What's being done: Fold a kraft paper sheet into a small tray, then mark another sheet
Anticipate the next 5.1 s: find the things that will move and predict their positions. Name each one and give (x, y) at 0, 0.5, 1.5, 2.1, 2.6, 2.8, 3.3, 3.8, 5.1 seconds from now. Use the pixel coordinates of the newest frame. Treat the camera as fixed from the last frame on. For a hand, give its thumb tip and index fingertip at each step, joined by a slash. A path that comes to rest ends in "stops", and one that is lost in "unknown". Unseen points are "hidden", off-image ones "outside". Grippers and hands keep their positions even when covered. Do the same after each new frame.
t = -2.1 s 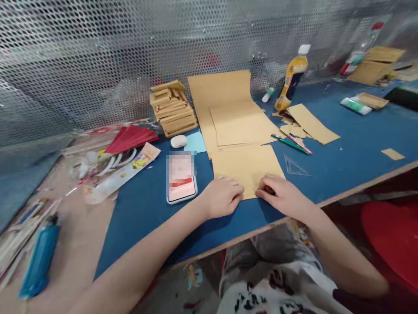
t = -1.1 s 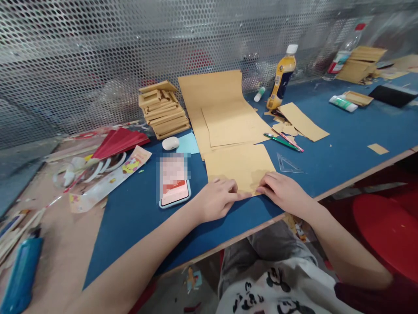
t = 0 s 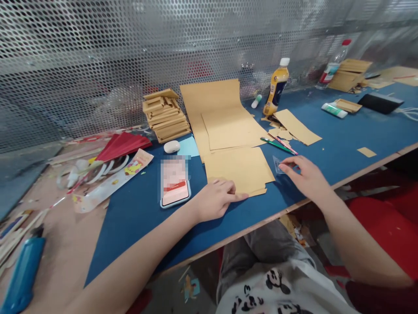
notched kraft paper sheet: (238, 171) (236, 172) (237, 171) (236, 172) (237, 173) (237, 174) (237, 171) (237, 171) (229, 160)
clear plastic triangle ruler: (280, 167) (287, 175) (250, 191) (271, 187) (237, 206) (233, 207) (245, 194) (281, 187) (284, 159)
left hand: (229, 198)/(249, 197) (229, 199)/(249, 197) (233, 199)/(242, 203) (229, 197)/(242, 198) (228, 198)/(237, 174) (229, 197)/(238, 175) (227, 198)/(241, 180) (238, 203)/(242, 192) (227, 180)/(230, 179)
right hand: (280, 166)/(281, 165) (275, 170)/(281, 166) (246, 190)/(260, 205) (269, 183)/(284, 198) (235, 194)/(244, 210) (231, 194)/(244, 210) (243, 191)/(256, 207) (277, 175)/(292, 189) (233, 177)/(237, 180)

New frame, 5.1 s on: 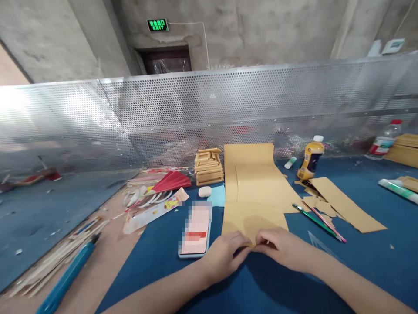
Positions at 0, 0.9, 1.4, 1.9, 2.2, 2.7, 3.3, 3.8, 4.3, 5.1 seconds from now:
notched kraft paper sheet: (255, 224) (275, 287) (261, 292) (267, 293) (267, 295) (266, 299) (265, 294) (266, 298) stops
left hand: (250, 249)/(253, 249) (253, 242)/(254, 247) (244, 244)/(248, 248) (240, 243)/(243, 245) (239, 251)/(246, 243) (229, 255)/(234, 239) (245, 245)/(246, 243) (247, 247)/(246, 246) (248, 261)/(252, 251) (249, 255)/(245, 240)
right hand: (256, 247)/(261, 253) (263, 238)/(270, 248) (257, 245)/(260, 248) (254, 240)/(253, 244) (259, 248)/(257, 252) (282, 250)/(276, 254) (261, 238)/(259, 242) (258, 244)/(258, 248) (258, 259)/(254, 256) (264, 247)/(262, 251)

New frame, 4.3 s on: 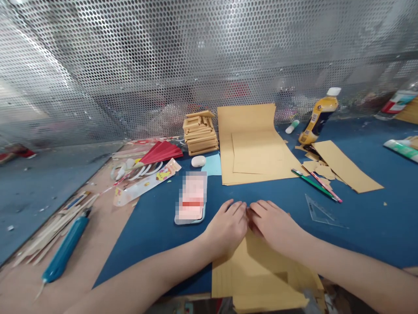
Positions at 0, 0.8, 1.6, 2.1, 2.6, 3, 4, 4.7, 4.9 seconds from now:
left hand: (244, 223)/(247, 214) (245, 219)/(241, 205) (241, 214)/(244, 213) (246, 227)/(248, 215) (250, 230)/(243, 212) (246, 232)/(230, 212) (236, 215)/(244, 210) (254, 235)/(245, 216) (253, 237)/(238, 216)
right hand: (254, 221)/(250, 219) (260, 211)/(257, 214) (256, 212)/(255, 217) (255, 224)/(250, 220) (263, 234)/(259, 223) (270, 225)/(268, 221) (260, 213)/(256, 217) (258, 236)/(259, 232) (268, 236)/(272, 235)

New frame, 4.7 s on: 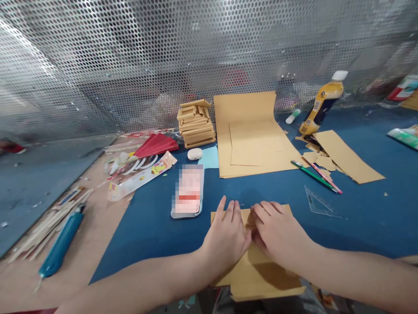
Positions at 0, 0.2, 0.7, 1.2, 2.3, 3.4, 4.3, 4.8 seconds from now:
notched kraft paper sheet: (258, 250) (257, 249) (258, 250) (260, 250) (256, 219) (257, 225) (255, 228) (259, 235)
left hand: (252, 228)/(243, 208) (251, 229)/(236, 209) (246, 221)/(237, 205) (248, 213)/(244, 208) (231, 188)/(235, 186) (239, 197)/(244, 180) (239, 196)/(245, 182) (245, 205)/(249, 189)
right hand: (255, 229)/(256, 225) (265, 228)/(270, 227) (254, 219)/(258, 213) (251, 213)/(252, 211) (267, 179)/(264, 170) (264, 174)/(254, 188) (258, 177)/(254, 185) (256, 189)/(253, 186)

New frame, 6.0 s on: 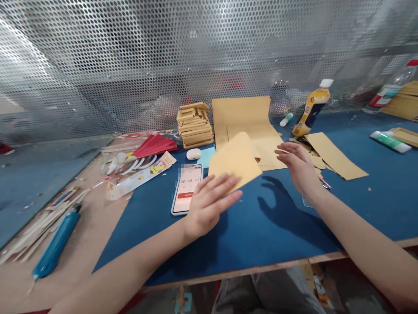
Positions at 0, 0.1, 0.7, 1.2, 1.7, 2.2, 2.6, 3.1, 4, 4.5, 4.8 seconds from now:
notched kraft paper sheet: (234, 163) (228, 169) (238, 191) (237, 190) (234, 185) stops
left hand: (223, 200)/(241, 194) (228, 203)/(253, 198) (243, 231)/(261, 229) (244, 228)/(241, 226) (238, 208)/(237, 214) (233, 197)/(233, 203) (233, 197)/(235, 194) (238, 200)/(238, 198) (240, 202)/(242, 196) (238, 203)/(243, 197) (239, 212)/(244, 207)
right hand: (281, 155)/(281, 147) (279, 154)/(281, 147) (263, 211)/(263, 209) (263, 226)/(254, 213) (261, 207)/(256, 208) (251, 194)/(257, 196) stops

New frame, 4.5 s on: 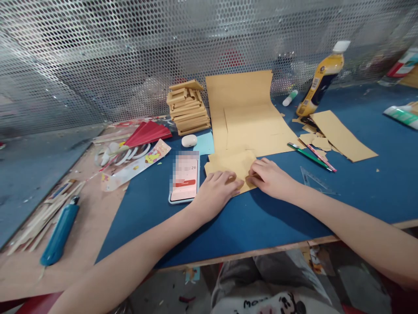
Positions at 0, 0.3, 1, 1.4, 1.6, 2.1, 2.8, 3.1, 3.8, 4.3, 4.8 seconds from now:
clear plastic triangle ruler: (311, 180) (311, 180) (309, 180) (309, 180) (310, 180) (246, 194) (273, 189) (271, 193) (223, 210) (246, 196) (279, 195)
left hand: (237, 190)/(242, 184) (237, 199)/(243, 193) (242, 215)/(245, 194) (243, 213)/(244, 198) (244, 213)/(245, 194) (245, 213)/(244, 197) (241, 212)/(242, 197) (221, 187)/(230, 187) (215, 193)/(221, 193) (219, 196)/(222, 197) (228, 192)/(227, 184)
right hand: (250, 177)/(254, 180) (250, 177)/(254, 180) (261, 169)/(261, 162) (304, 185)/(317, 182) (300, 179)/(312, 178) (244, 193)/(254, 197) (267, 183)/(277, 189) (265, 181)/(275, 186) (221, 201)/(230, 209) (242, 192)/(253, 202) (271, 189)/(287, 196)

